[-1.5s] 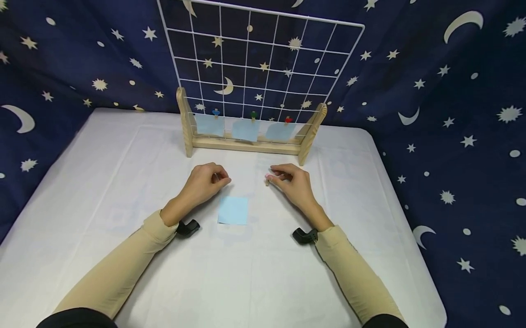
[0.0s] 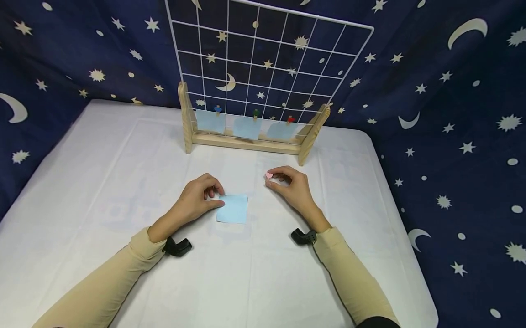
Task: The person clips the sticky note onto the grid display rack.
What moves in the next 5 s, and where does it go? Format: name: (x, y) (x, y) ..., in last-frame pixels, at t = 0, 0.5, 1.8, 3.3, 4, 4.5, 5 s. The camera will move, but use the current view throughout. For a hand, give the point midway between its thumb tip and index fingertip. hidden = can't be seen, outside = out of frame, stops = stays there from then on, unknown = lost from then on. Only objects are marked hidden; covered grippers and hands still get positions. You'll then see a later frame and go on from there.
light blue sticky note: (233, 209) (232, 208) (233, 209) (235, 167) (239, 134) (239, 119) (239, 107)
small wooden clip with pink heart: (269, 178) (269, 179) (269, 184) (268, 153) (266, 133) (266, 119) (266, 103)
left hand: (231, 200) (230, 198) (231, 195) (231, 155) (235, 121) (234, 104) (234, 91)
right hand: (276, 178) (278, 178) (277, 182) (277, 150) (277, 128) (276, 116) (278, 98)

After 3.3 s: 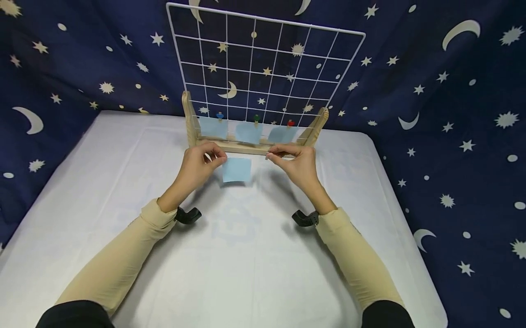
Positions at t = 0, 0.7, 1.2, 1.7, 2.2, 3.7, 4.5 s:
light blue sticky note: (237, 170) (240, 139) (239, 124) (239, 113) (239, 107) stops
small wooden clip with pink heart: (269, 156) (265, 137) (265, 123) (264, 108) (260, 95) (252, 90) (253, 89)
left hand: (233, 158) (236, 126) (235, 110) (235, 98) (234, 93) (235, 89) (234, 87)
right hand: (277, 153) (276, 132) (275, 120) (276, 103) (270, 88) (260, 84) (269, 87)

